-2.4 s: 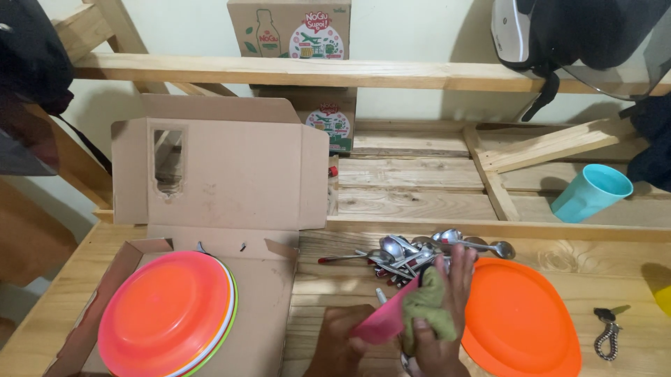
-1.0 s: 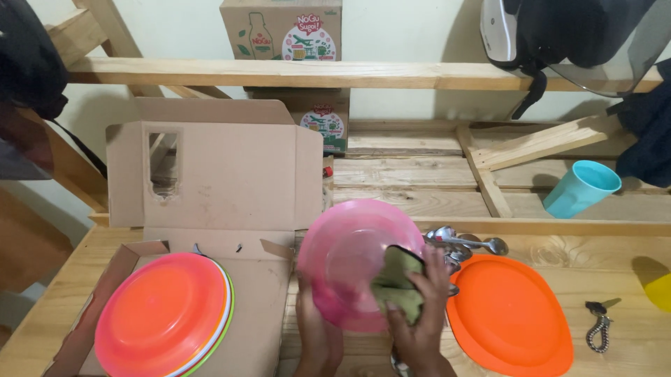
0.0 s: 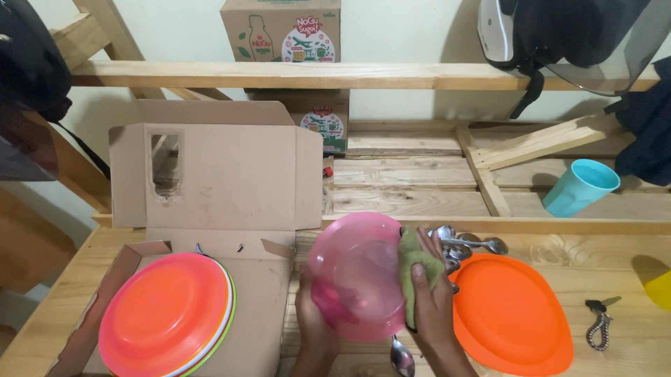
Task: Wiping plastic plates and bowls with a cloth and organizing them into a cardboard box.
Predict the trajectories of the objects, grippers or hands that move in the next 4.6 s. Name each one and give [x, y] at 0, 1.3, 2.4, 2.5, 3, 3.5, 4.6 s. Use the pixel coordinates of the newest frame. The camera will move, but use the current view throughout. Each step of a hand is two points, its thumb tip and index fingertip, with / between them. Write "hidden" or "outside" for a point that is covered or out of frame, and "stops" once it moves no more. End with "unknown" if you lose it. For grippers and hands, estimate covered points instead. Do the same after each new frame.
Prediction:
pink round plastic plate: [359, 275] [364, 261] [197, 278] [178, 282] [161, 307] [176, 286] [176, 286]
green cloth with black edge: [417, 272] [434, 271] [394, 294] [394, 294] [391, 293] [414, 283] [629, 295]
left hand: [301, 269]/[332, 265] [395, 302]/[339, 242] [217, 314]/[131, 286] [203, 312]/[113, 292] [196, 312]/[159, 292] [296, 296]/[276, 274] [519, 356]/[512, 293]
right hand: [414, 263]/[415, 235] [442, 248]/[421, 239] [400, 271]/[373, 263] [400, 270]/[374, 263] [397, 270]/[371, 261] [428, 260]/[397, 250] outside/[640, 260]

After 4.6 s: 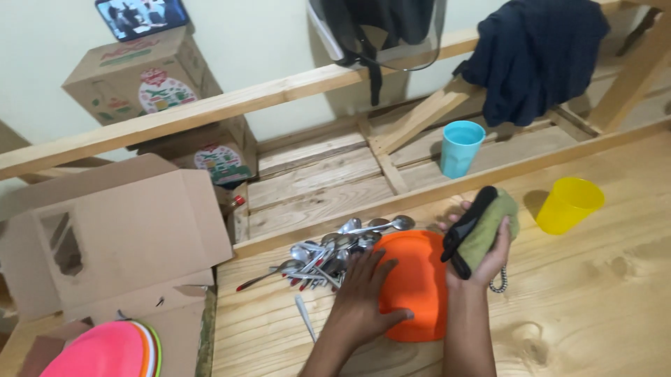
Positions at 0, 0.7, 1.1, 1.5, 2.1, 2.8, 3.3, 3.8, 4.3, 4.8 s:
green cloth with black edge: [480, 230] [538, 255] [523, 250] [494, 250] [501, 252] [516, 249] [381, 240] [305, 247] [223, 274] [275, 251]
orange squarish plastic plate: [407, 285] [421, 288] [418, 285] [417, 282] [422, 277] [420, 252] [321, 265] [283, 282] [268, 287] [266, 284]
left hand: [407, 315]/[392, 261] [441, 339]/[414, 248] [436, 328]/[412, 244] [435, 327]/[410, 244] [435, 318]/[407, 232] [410, 266]/[363, 210] [258, 272]/[285, 256] [236, 295]/[264, 286] [232, 292]/[261, 298] [221, 291]/[254, 290]
right hand: [509, 221]/[482, 197] [572, 254]/[549, 227] [549, 240]/[520, 221] [502, 228]/[472, 240] [511, 227]/[483, 225] [505, 238]/[515, 212] [370, 230]/[377, 209] [294, 240]/[303, 217] [224, 289]/[205, 254] [264, 243]/[265, 217]

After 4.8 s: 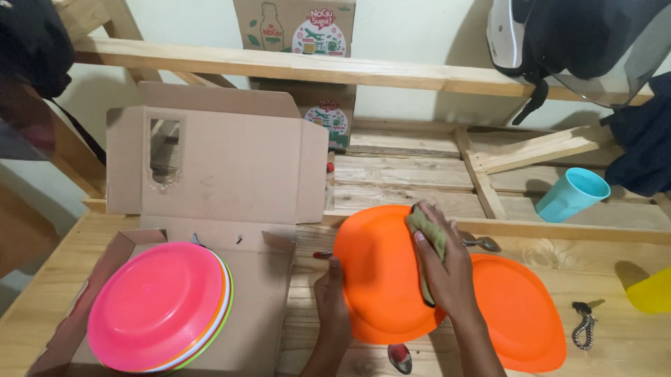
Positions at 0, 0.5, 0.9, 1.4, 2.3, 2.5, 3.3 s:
green cloth with black edge: [427, 246] [398, 269] [347, 296] [334, 282] [394, 249] [401, 257] [342, 306]
orange squarish plastic plate: [390, 273] [360, 263] [368, 255] [386, 268] [372, 268] [356, 259] [367, 252]
left hand: [334, 262]/[360, 273] [301, 258]/[326, 245] [293, 268]/[324, 248] [301, 274]/[334, 250] [329, 260]/[352, 261] [310, 256]/[333, 246] [286, 271]/[310, 261]
right hand: [420, 234]/[422, 206] [396, 292]/[397, 244] [344, 320]/[344, 272] [333, 293]/[331, 254] [397, 234]/[394, 209] [406, 243]/[404, 216] [346, 328]/[337, 282]

